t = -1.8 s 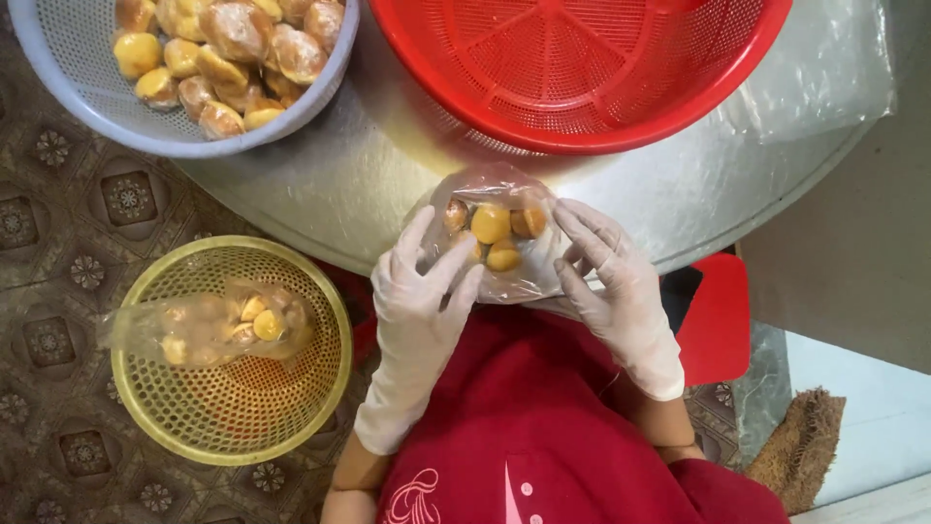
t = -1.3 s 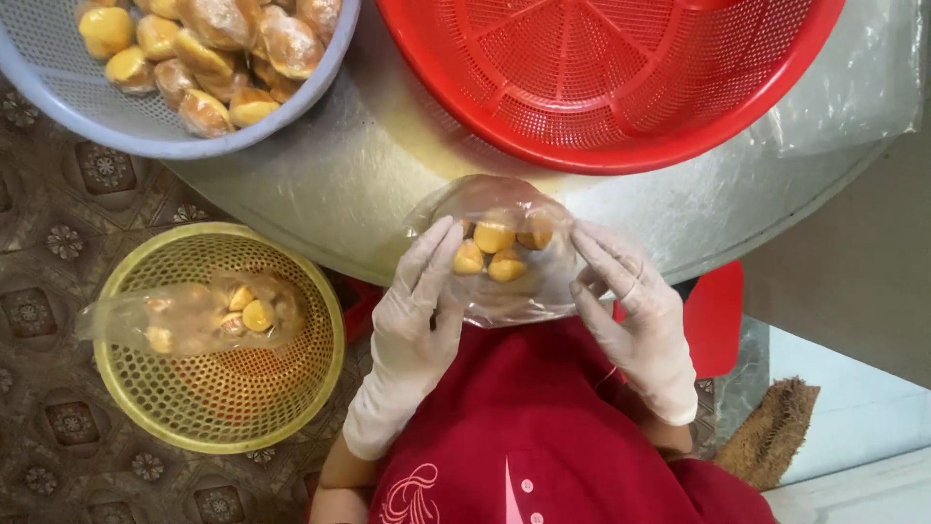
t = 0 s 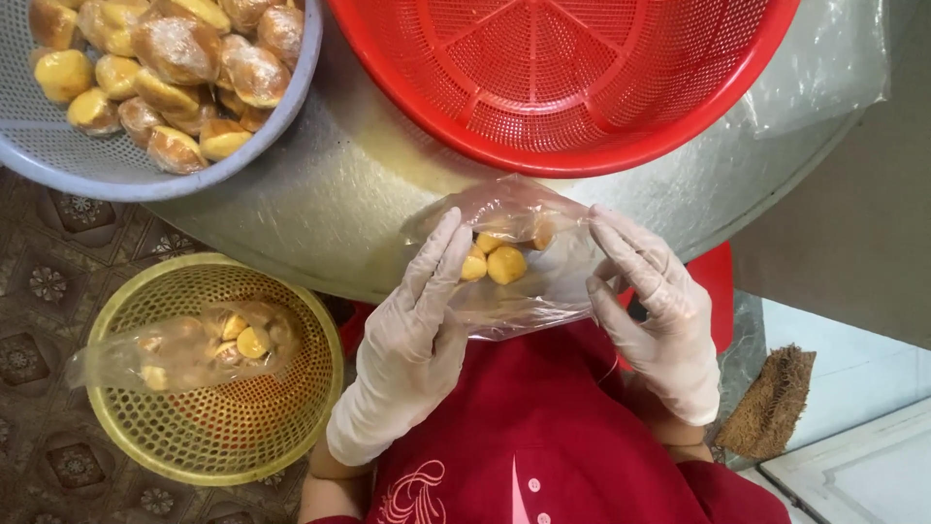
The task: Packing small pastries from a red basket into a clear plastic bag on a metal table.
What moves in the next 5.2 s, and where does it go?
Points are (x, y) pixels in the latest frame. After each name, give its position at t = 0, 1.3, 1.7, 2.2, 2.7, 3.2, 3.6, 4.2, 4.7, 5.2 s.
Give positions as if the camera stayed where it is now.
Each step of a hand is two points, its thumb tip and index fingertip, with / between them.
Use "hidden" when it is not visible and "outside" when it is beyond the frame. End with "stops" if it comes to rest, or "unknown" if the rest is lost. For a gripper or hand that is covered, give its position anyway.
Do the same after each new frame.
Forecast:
clear plastic bag of pastries: (512, 259) (511, 260) (505, 242) (496, 244) (502, 245) (501, 247) (496, 248) (500, 246) (507, 246) (500, 263)
left hand: (438, 304)/(464, 237) (467, 262)/(463, 235) (425, 216)/(444, 222) (416, 231)/(426, 199) (462, 295)/(453, 272) (451, 248)/(420, 210) (469, 252)/(410, 189) (448, 269)/(479, 200) (475, 259)/(495, 191) outside
right hand: (591, 279)/(593, 224) (561, 228)/(543, 215) (585, 235)/(576, 221) (574, 210)/(579, 230) (604, 266)/(622, 245) (587, 254)/(550, 217) (571, 269)/(546, 213) (532, 305)/(521, 285) (545, 319)/(534, 312) (618, 326)/(607, 283)

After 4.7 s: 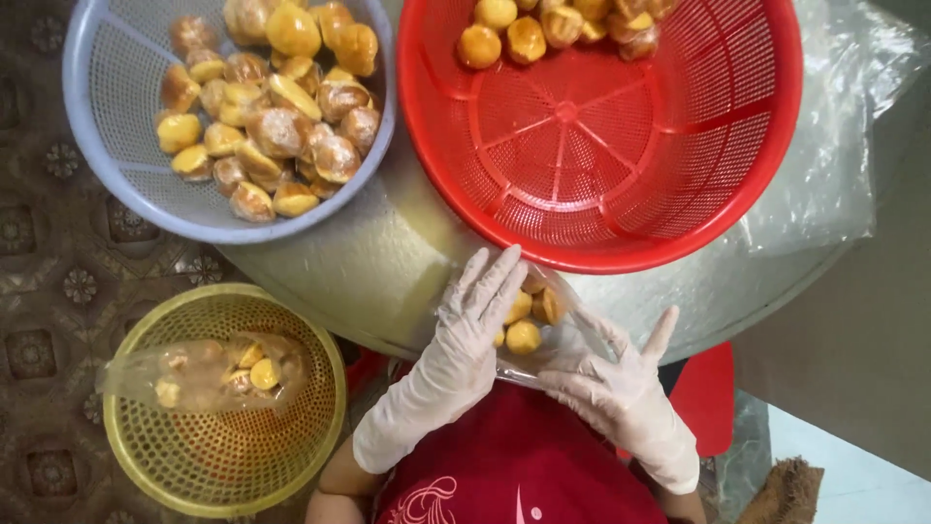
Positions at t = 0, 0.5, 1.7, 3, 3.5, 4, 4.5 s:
clear plastic bag of pastries: (524, 317) (516, 332) (520, 341) (524, 328) (523, 327) (535, 328) (526, 329)
small golden pastry: (479, 47) (479, 47) (513, 215) hidden hidden hidden hidden
left hand: (494, 324)/(520, 269) (484, 82)/(499, 69) (487, 238)/(513, 185) (548, 322)/(536, 286) (544, 321)/(539, 288) (546, 334)/(558, 317) (510, 112)/(529, 63)
right hand: (550, 388)/(541, 381) (616, 406)/(609, 364) (577, 355)/(575, 320) (591, 330)/(584, 306) (590, 330)/(585, 305) (594, 330)/(589, 301) (597, 336)/(591, 303)

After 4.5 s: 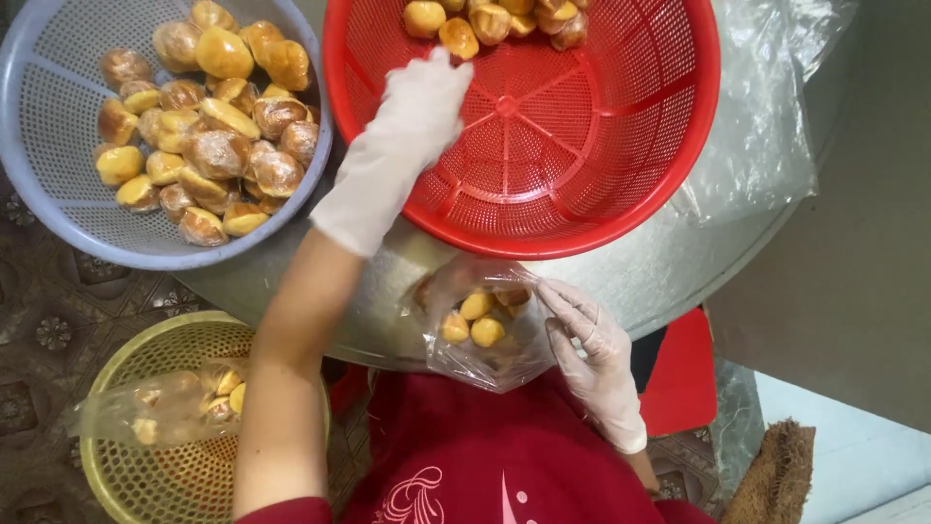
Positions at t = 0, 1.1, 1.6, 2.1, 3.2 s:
clear plastic bag of pastries: (483, 320) (489, 324) (488, 319) (483, 296) (483, 314)
small golden pastry: (490, 23) (490, 23) (563, 45) (501, 330) hidden
left hand: (452, 112)/(464, 62) (492, 45)/(505, 37) (558, 30)/(557, 28) (497, 366)/(511, 308) (510, 332)/(514, 337)
right hand: (552, 319)/(541, 287) (555, 323)/(544, 289) (549, 324)/(535, 307) (540, 331)/(533, 295) (540, 332)/(532, 293)

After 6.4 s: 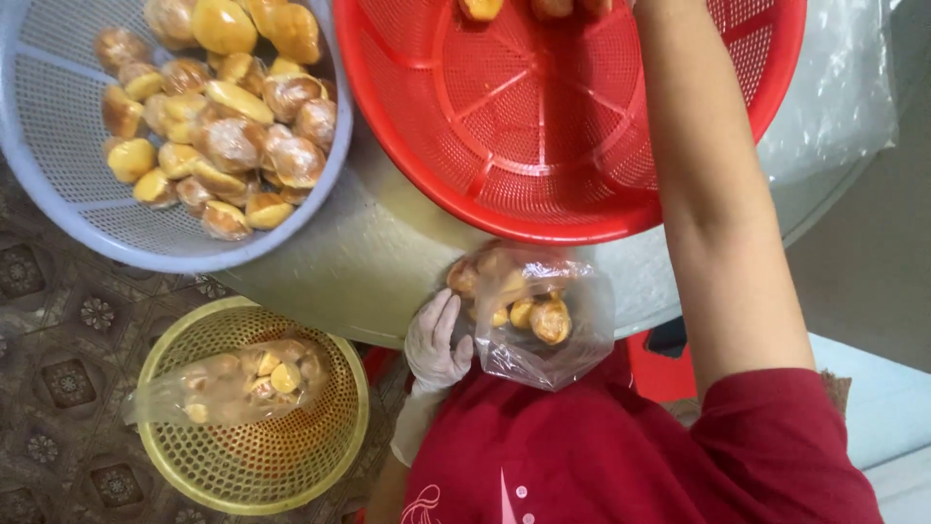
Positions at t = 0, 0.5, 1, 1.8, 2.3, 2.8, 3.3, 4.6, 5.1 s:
clear plastic bag of pastries: (532, 313) (533, 315) (531, 317) (535, 312) (515, 304) (515, 304) (521, 309) (531, 308) (535, 311)
small golden pastry: hidden hidden hidden (541, 104) (581, 368) (569, 355) (509, 341) (510, 333) (510, 333)
left hand: (471, 342)/(457, 298) (466, 342)/(458, 303) (466, 336)/(455, 303) (468, 327)/(459, 302) (466, 351)/(492, 355) (505, 363)/(505, 356) (490, 369)/(510, 371) (500, 361)/(473, 348) (492, 367)/(501, 358)

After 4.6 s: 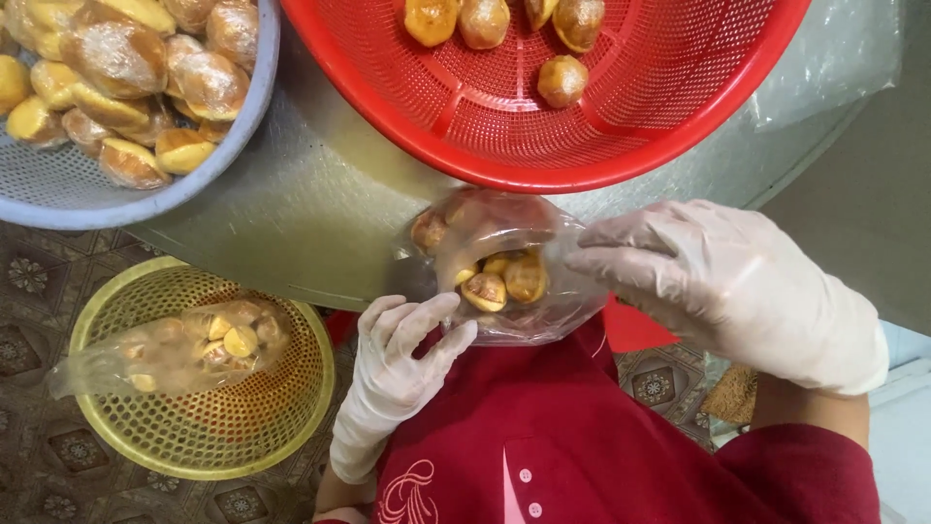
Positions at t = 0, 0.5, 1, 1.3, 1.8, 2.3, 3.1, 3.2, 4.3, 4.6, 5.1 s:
small golden pastry: (577, 20) (577, 20) (581, 23) (582, 28) (592, 40) (601, 81) (497, 298) (478, 284) (458, 276) (453, 278) hidden
left hand: (474, 322)/(444, 309) (465, 328)/(475, 319) (457, 324)/(475, 324) (456, 324)/(474, 325) (462, 322)/(474, 322) (465, 322)/(472, 322) (468, 323)/(474, 326) (468, 324)/(474, 327) (470, 324)/(454, 317) (468, 324)/(454, 316) (466, 325)/(461, 321)
right hand: (608, 284)/(572, 253) (585, 48)/outside (566, 82)/(558, 49) (629, 64)/(565, 1) (608, 84)/outside (594, 123)/(586, 91) (491, 316)/(461, 273) (481, 299)/(474, 269) (470, 294)/(479, 280) (453, 300)/(463, 283) (444, 301)/(458, 279)

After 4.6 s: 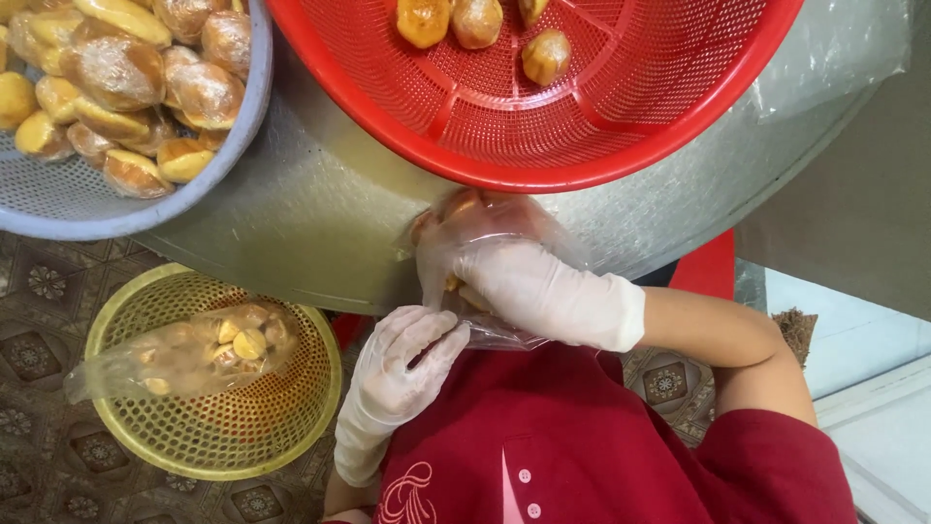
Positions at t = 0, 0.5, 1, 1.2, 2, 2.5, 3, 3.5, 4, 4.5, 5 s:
small golden pastry: (455, 281) hidden hidden hidden (512, 245) (512, 245) (512, 245) hidden hidden hidden hidden
small round golden pastry: (547, 57) (547, 57) (547, 57) (547, 57) (547, 57) (541, 60) (543, 92) hidden hidden hidden hidden
right hand: (456, 302)/(466, 285) (447, 304)/(461, 282) (438, 297)/(454, 273) (445, 285)/(450, 262) (612, 6)/outside (558, 97)/(514, 41) (536, 125)/(515, 70) (466, 294)/(434, 264) (489, 264)/(483, 258) (497, 243)/(488, 237) (485, 233)/(471, 238)

